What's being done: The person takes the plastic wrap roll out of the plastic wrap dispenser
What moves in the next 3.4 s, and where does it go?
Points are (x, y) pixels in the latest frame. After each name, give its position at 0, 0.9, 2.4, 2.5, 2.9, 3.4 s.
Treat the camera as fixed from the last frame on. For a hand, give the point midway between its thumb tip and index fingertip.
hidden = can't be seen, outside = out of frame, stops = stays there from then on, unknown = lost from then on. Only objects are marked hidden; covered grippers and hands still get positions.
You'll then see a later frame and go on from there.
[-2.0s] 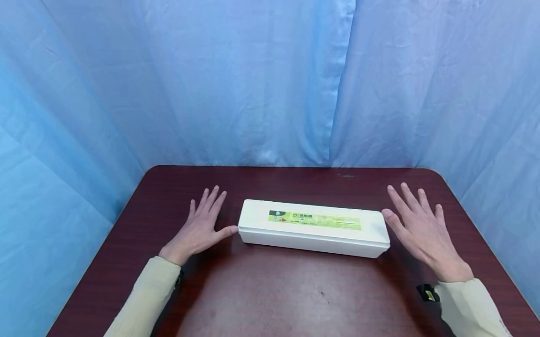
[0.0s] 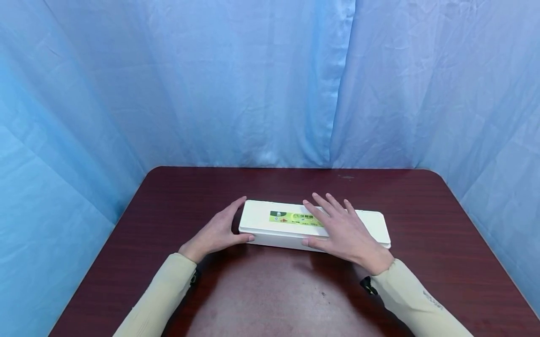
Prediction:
white dispenser lid with green label: (315, 221) (315, 221) (321, 221) (321, 220) (322, 222) (326, 217)
white dispenser box base: (314, 241) (314, 241) (319, 239) (319, 239) (321, 240) (323, 235)
left hand: (255, 215) (258, 218) (261, 222) (261, 223) (263, 225) (265, 215)
right hand: (308, 220) (312, 222) (279, 219) (279, 219) (279, 222) (283, 215)

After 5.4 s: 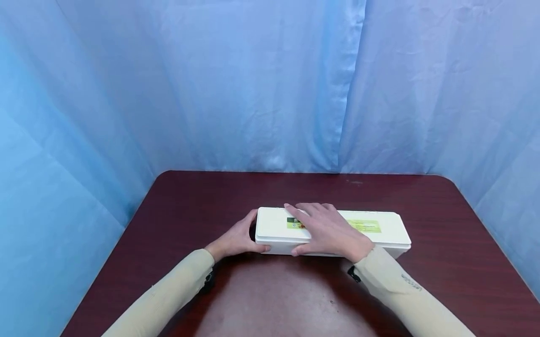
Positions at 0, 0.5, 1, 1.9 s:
right hand: (293, 227) (305, 225) (305, 222) (307, 218)

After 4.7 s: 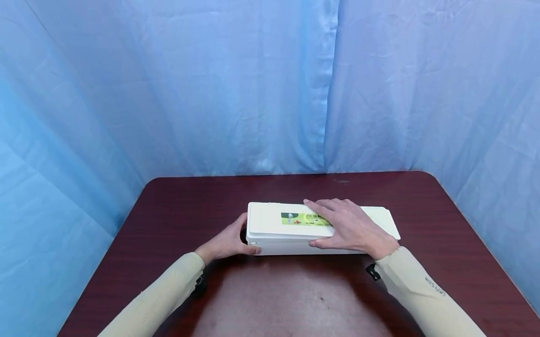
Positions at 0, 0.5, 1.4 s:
white dispenser lid with green label: (326, 220) (327, 221) (349, 216)
right hand: (312, 222) (314, 224) (333, 214)

